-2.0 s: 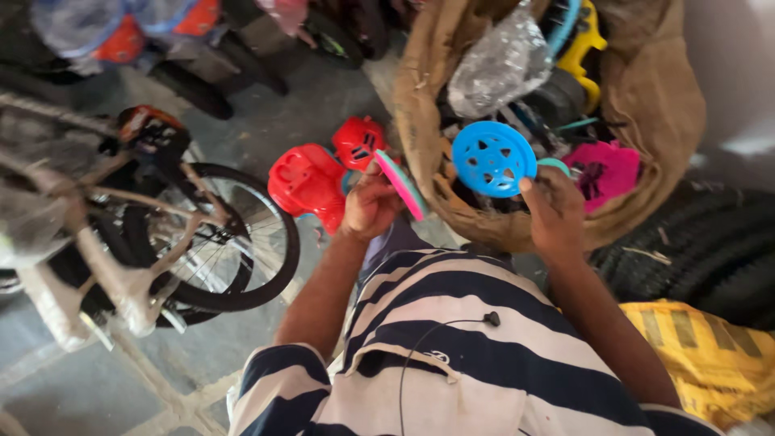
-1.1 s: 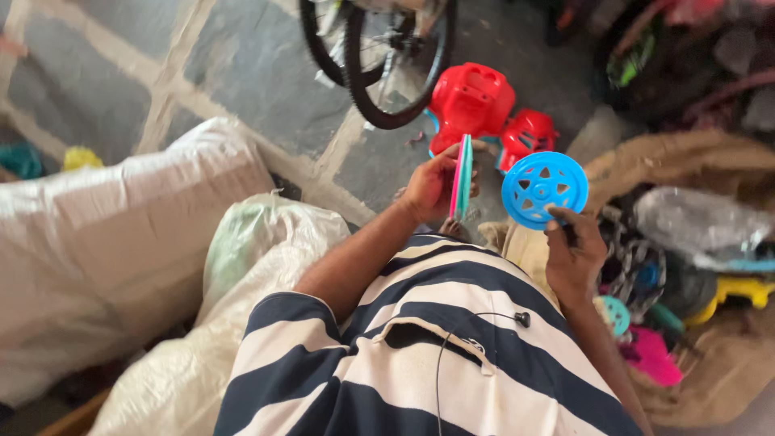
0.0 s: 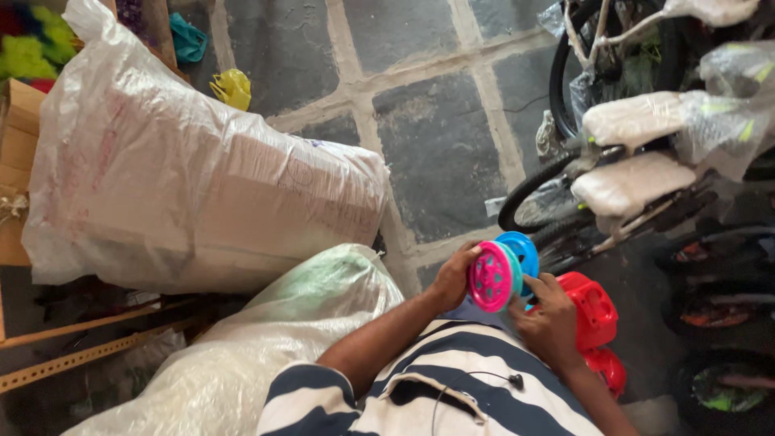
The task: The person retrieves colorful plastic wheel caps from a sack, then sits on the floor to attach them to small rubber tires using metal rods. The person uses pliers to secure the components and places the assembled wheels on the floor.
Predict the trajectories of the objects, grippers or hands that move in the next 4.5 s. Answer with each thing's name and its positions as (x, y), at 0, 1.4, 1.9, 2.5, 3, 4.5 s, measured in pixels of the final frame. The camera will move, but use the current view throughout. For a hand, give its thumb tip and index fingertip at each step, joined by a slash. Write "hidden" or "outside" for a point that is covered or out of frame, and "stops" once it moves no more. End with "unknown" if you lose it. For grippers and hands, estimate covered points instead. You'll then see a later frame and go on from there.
stack of colorful plastic wheel caps: (493, 276) outside outside (563, 44) (569, 15) outside
blue plastic wheel cap: (518, 258) outside outside (607, 4) outside outside
left hand: (476, 249)/(493, 245) outside outside (574, 17)/(568, 36) outside/(583, 17) outside
right hand: (511, 295)/(521, 278) outside outside (563, 35)/(586, 29) (585, 25)/(589, 25) (577, 1)/outside

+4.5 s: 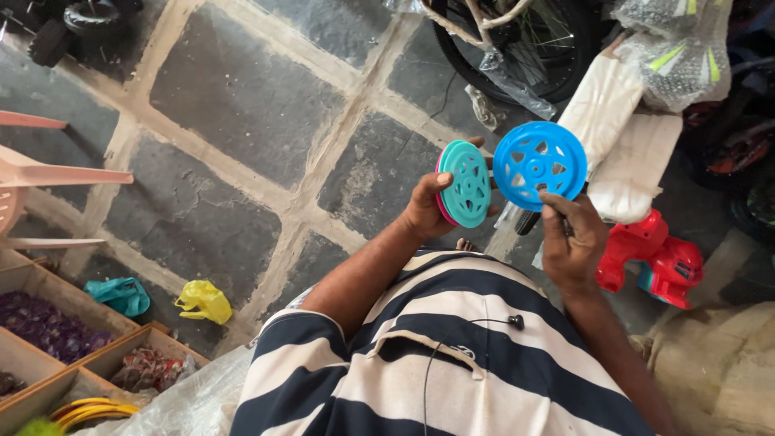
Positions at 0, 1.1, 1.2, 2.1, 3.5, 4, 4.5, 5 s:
stack of colorful plastic wheel caps: (463, 184) (472, 207) (472, 208) (421, 203) (495, 187) (570, 230) (699, 341) outside
blue plastic wheel cap: (540, 166) (483, 201) (484, 202) (427, 200) (504, 183) (578, 229) (706, 344) outside
left hand: (445, 176)/(483, 139) (469, 192)/(503, 170) (468, 193)/(500, 170) (399, 196)/(447, 157) (508, 187)/(495, 148) (594, 235)/(585, 193) (714, 336)/(732, 330) outside
right hand: (546, 207)/(544, 197) (493, 211)/(498, 188) (498, 213)/(502, 192) (496, 249)/(509, 216) (498, 231)/(512, 206) (568, 280)/(584, 254) (695, 404)/(708, 390) outside

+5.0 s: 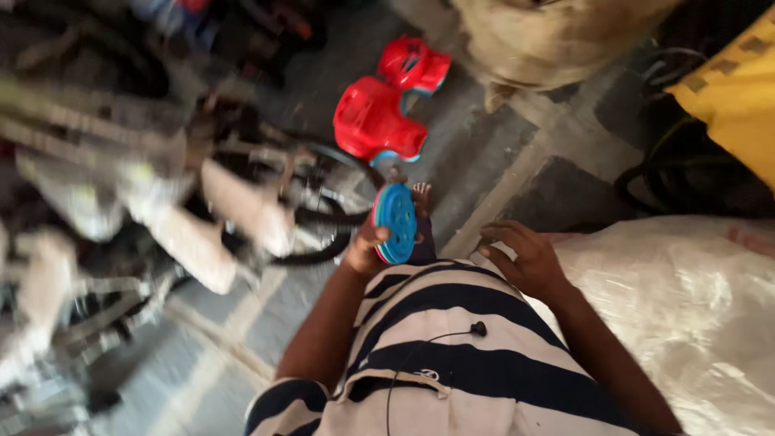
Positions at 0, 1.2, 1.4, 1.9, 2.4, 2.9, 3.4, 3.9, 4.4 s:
stack of colorful plastic wheel caps: (394, 223) outside outside outside outside outside outside outside outside
left hand: (382, 234)/(404, 178) outside outside outside outside outside outside outside outside
right hand: (482, 252)/(484, 235) outside outside outside outside outside outside outside outside

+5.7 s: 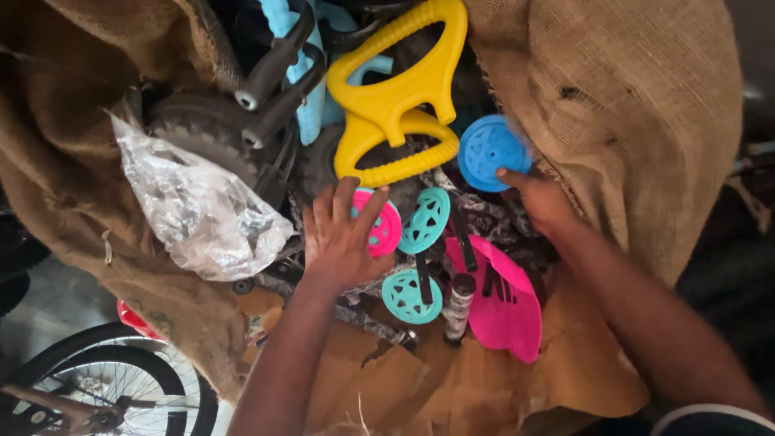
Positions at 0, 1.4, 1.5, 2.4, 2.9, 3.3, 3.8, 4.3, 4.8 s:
stack of colorful plastic wheel caps: (375, 223) outside outside outside hidden hidden outside outside outside
blue plastic wheel cap: (494, 153) outside outside outside outside outside outside outside outside
blue plastic wheel caps: (494, 153) (461, 375) (464, 359) (509, 417) outside outside outside (462, 414) (426, 404)
left hand: (384, 256)/(384, 190) outside outside unknown
right hand: (500, 172)/(501, 163) outside outside outside unknown

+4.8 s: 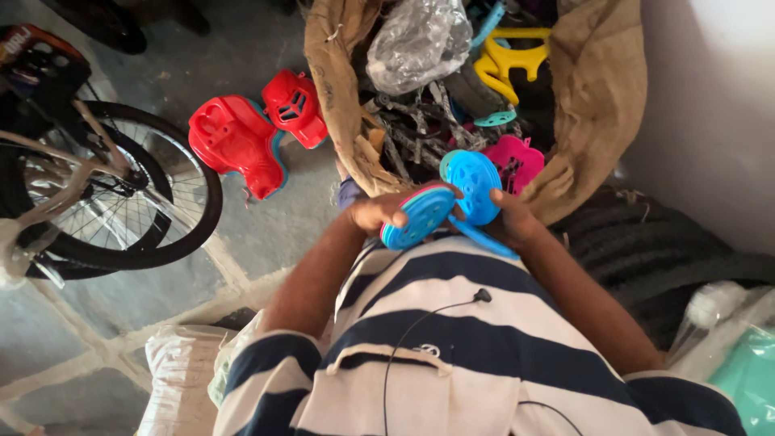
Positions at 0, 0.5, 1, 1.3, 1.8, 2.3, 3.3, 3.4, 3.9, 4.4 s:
stack of colorful plastic wheel caps: (419, 217) (314, 202) (312, 179) (374, 214) (299, 311) (205, 323) (30, 422) (13, 433) outside (4, 388)
blue plastic wheel cap: (421, 219) (317, 204) (315, 179) (330, 219) (356, 288) (195, 341) hidden hidden hidden hidden
blue plastic wheel cap: (482, 237) (378, 222) (429, 176) (380, 211) hidden hidden hidden hidden hidden hidden
blue plastic wheel caps: (473, 187) (473, 150) (452, 150) (452, 150) (452, 150) (452, 150) hidden hidden hidden hidden
left hand: (397, 221)/(461, 197) (284, 193)/(358, 191) (284, 164)/(342, 142) (371, 208)/(383, 175) (260, 314)/(305, 266) (167, 334)/(207, 288) outside/(8, 406) outside/(0, 415) outside/(4, 429) outside
right hand: (496, 192)/(457, 189) (450, 166)/(465, 145) (429, 193)/(430, 178) (377, 256)/(387, 222) (374, 311)/(374, 283) (211, 371)/(197, 336) (36, 399)/outside (19, 420)/outside outside (4, 390)/outside

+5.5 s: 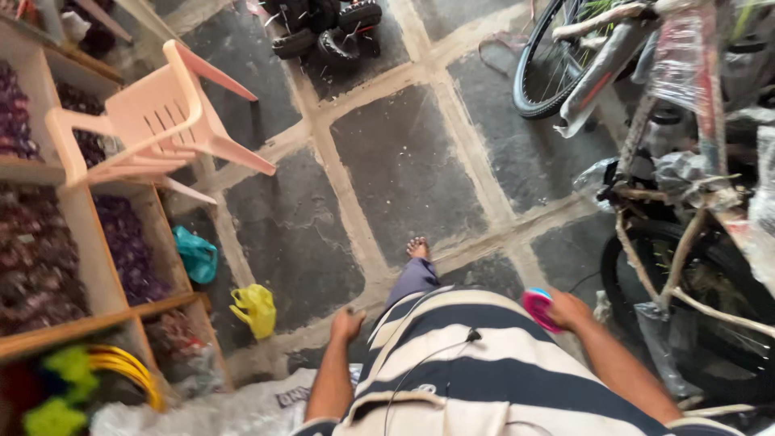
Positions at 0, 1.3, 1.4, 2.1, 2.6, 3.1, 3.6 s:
stack of colorful plastic wheel caps: (541, 309) outside outside outside outside outside outside
left hand: (370, 306)/(352, 302) outside outside outside outside outside outside
right hand: (544, 307)/(543, 294) outside outside outside outside outside outside

